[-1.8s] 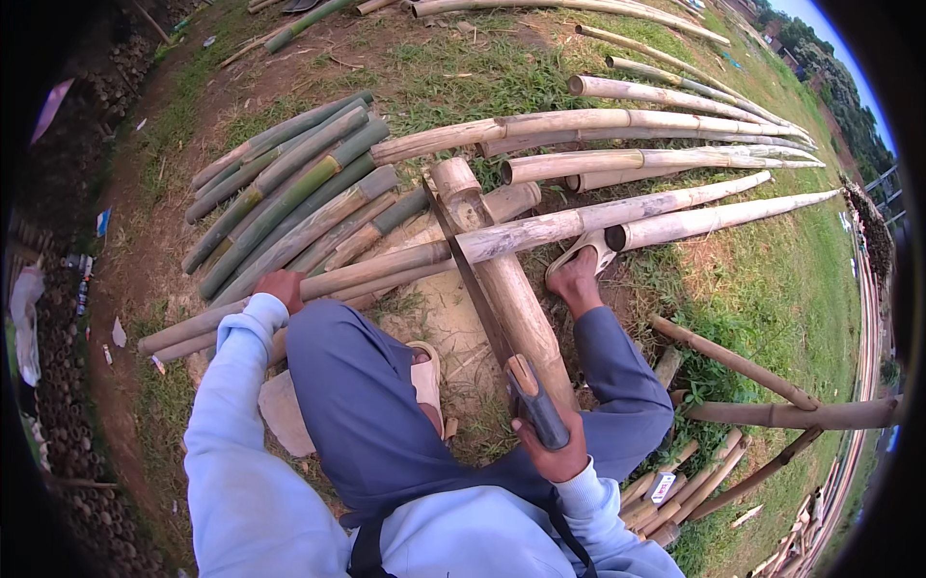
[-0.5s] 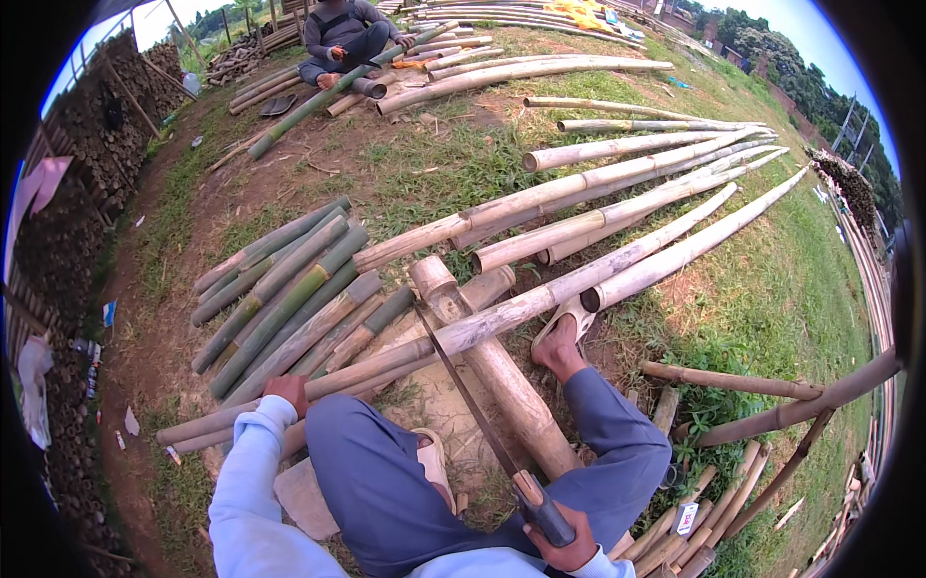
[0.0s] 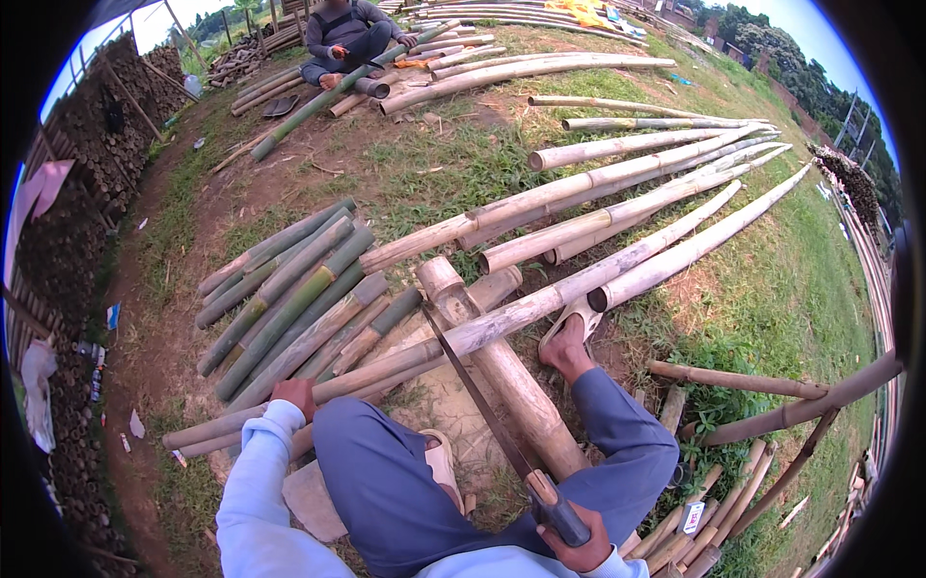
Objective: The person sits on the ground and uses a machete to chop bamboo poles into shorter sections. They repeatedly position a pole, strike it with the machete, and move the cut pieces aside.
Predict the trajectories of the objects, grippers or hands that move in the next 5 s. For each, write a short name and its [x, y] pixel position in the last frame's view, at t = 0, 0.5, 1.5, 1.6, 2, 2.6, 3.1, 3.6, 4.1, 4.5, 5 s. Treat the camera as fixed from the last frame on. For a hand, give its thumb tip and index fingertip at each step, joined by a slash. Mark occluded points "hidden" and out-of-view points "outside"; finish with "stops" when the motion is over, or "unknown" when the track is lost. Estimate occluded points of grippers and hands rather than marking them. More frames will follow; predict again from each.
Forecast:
hand saw with dark handle: [499, 431] [508, 439] [475, 376] [473, 375] [476, 372] [472, 371] [479, 373] stops
long pale bamboo pole with dark stains: [485, 329] [483, 332] [472, 346] [468, 348] [441, 355] [441, 355] [441, 355] [441, 355] [441, 355] [441, 355] [484, 330]
thin brown bamboo stick: [321, 390] [323, 388] [315, 391] [316, 393] [284, 471] [365, 427] stops
left hand: [324, 403]/[312, 389] [323, 404]/[310, 387] [318, 406]/[307, 383] [317, 409]/[307, 387] [328, 459]/[327, 445] [347, 434]/[362, 414] outside/[280, 507] outside/[266, 534] outside/[260, 532] [264, 344]/[279, 336] [344, 413]/[322, 383]
right hand: [537, 529]/[537, 500] [542, 529]/[544, 507] [502, 451]/[504, 432] [504, 450]/[505, 433] [514, 449]/[516, 443] [513, 446]/[519, 446] [516, 448]/[523, 447] [513, 447]/[522, 446] [515, 448]/[524, 448] [517, 446]/[524, 445] [510, 454]/[511, 441]

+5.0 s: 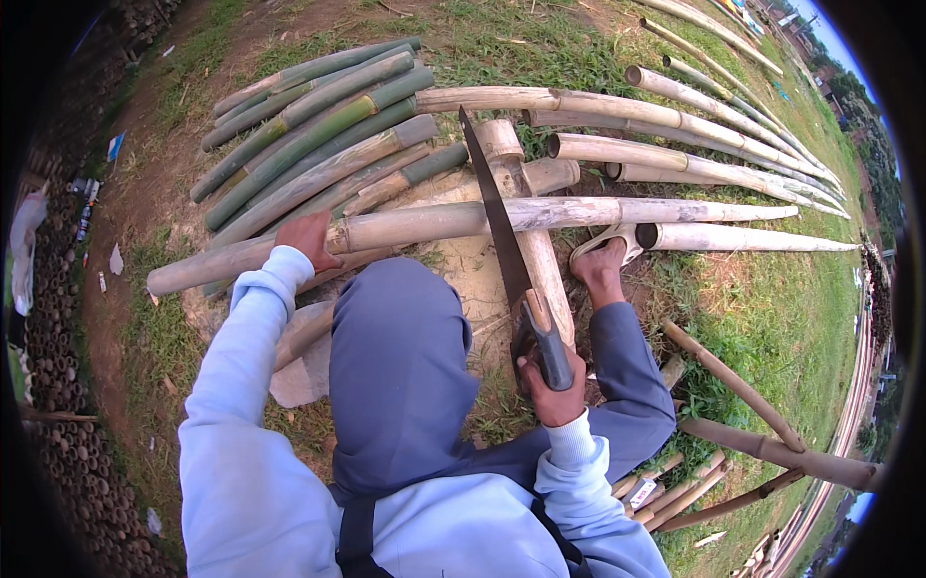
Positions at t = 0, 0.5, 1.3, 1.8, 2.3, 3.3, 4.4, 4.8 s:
hand saw with dark handle: [512, 263] [516, 283] [512, 261] [515, 309] [517, 252] [512, 250] [522, 330] [526, 346]
right hand: [522, 362]/[527, 348] [522, 392]/[528, 372] [518, 361]/[528, 362] [522, 416]/[532, 415] [529, 346]/[537, 350] [520, 351]/[527, 347] [538, 454]/[545, 434] [538, 469]/[546, 438]

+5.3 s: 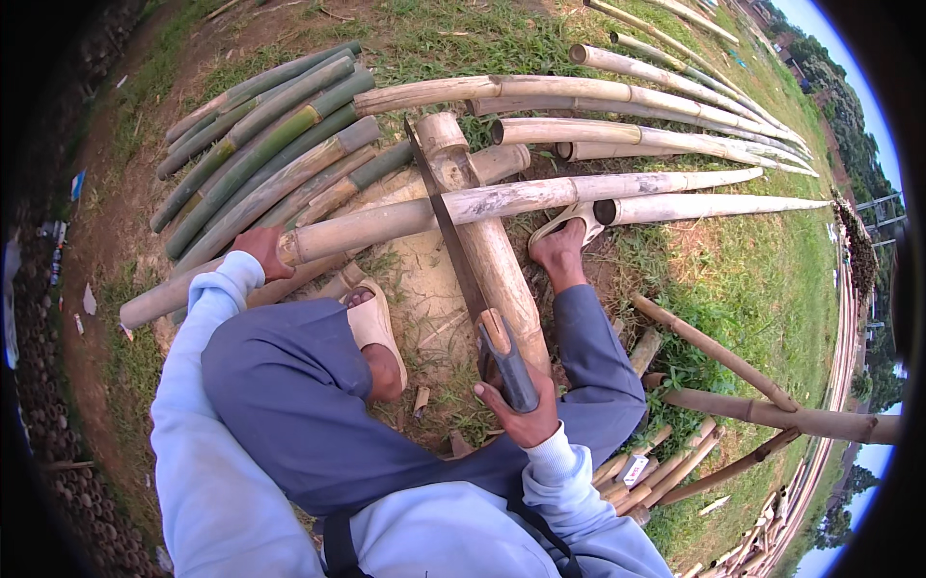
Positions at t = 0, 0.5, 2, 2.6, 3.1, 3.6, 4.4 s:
hand saw with dark handle: [466, 277] [467, 272] [492, 302] [480, 274] [464, 270] [466, 264] [486, 319]
long pale bamboo pole with dark stains: [477, 204] [477, 205] [499, 209] [492, 206] [476, 206] [482, 206] [475, 211]
left hand: [287, 274]/[279, 240] [300, 273]/[289, 224] [308, 268]/[299, 239] [286, 274]/[277, 245] [290, 275]/[278, 249] [292, 273]/[281, 247] [290, 280]/[279, 254]
right hand: [478, 389]/[488, 362] [492, 380]/[508, 384] [507, 418]/[513, 401] [492, 390]/[502, 381] [487, 368]/[500, 368] [483, 373]/[498, 360] [520, 444]/[526, 423]

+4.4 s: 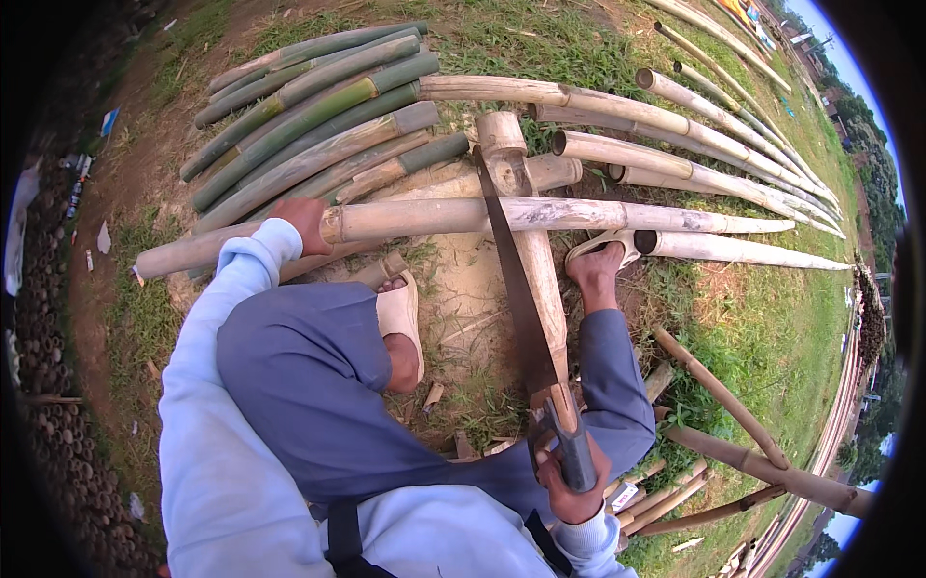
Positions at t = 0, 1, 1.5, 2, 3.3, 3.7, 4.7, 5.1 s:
hand saw with dark handle: [527, 325] [527, 341] [522, 337] [532, 290] [517, 296] [515, 295] [518, 286] [530, 295]
long pale bamboo pole with dark stains: [527, 212] [524, 211] [516, 205] [545, 212] [525, 207] [522, 208] [531, 208] [549, 213]
left hand: [326, 249]/[317, 220] [322, 246]/[317, 214] [316, 245]/[312, 213] [341, 235]/[337, 204] [320, 240]/[317, 212] [319, 244]/[316, 214] [329, 250]/[324, 195] [345, 234]/[337, 199]
right hand: [538, 455]/[547, 434] [536, 467]/[542, 449] [534, 467]/[541, 437] [539, 412]/[547, 405] [525, 419]/[532, 401] [523, 420]/[529, 398] [521, 401]/[542, 395] [521, 404]/[533, 406]

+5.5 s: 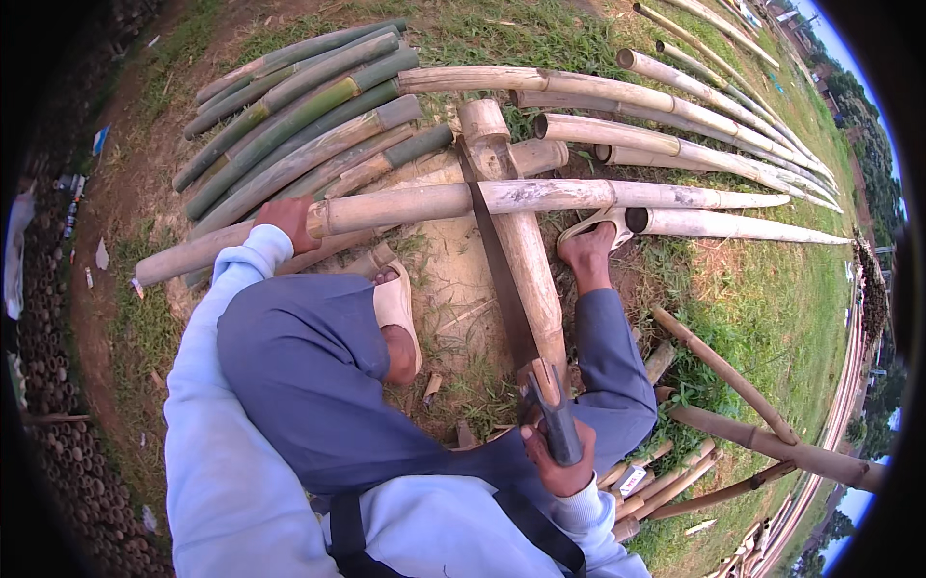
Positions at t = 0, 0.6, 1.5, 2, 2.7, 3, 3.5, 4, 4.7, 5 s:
hand saw with dark handle: [514, 315] [505, 282] [509, 302] [520, 326] [516, 328] [503, 287] [512, 318] [501, 282] [518, 346] [502, 298]
left hand: [314, 244]/[306, 208] [316, 249]/[304, 215] [312, 248]/[307, 215] [310, 251]/[305, 217] [310, 253]/[304, 222] [314, 255]/[309, 223] [313, 258]/[305, 229] [320, 249]/[311, 210] [314, 251]/[305, 219] [312, 249]/[304, 218]
right hand: [522, 435]/[531, 433] [513, 404]/[520, 399] [520, 429]/[524, 414] [540, 465]/[547, 439] [533, 460]/[537, 441] [516, 403]/[526, 391] [527, 449]/[534, 424] [505, 396]/[514, 380] [532, 469]/[539, 441] [515, 420]/[522, 398]

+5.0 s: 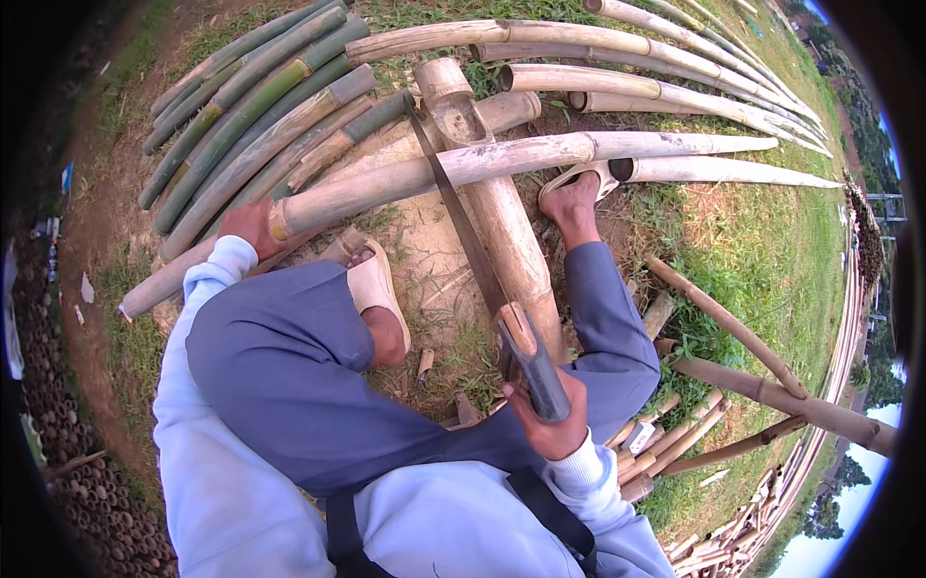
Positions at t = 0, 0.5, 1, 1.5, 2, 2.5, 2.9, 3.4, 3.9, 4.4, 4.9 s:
hand saw with dark handle: [480, 267] [494, 299] [503, 320] [506, 330] [501, 319] [466, 244] [460, 198] [476, 270] [495, 325] [491, 308] [455, 226]
right hand: [509, 397]/[514, 373] [521, 422]/[523, 394] [531, 453]/[535, 428] [532, 460]/[537, 428] [527, 453]/[534, 421] [489, 362]/[496, 336] [473, 291]/[481, 283] [511, 387]/[512, 364] [523, 445]/[529, 427] [510, 423]/[514, 401] [466, 313]/[473, 294]

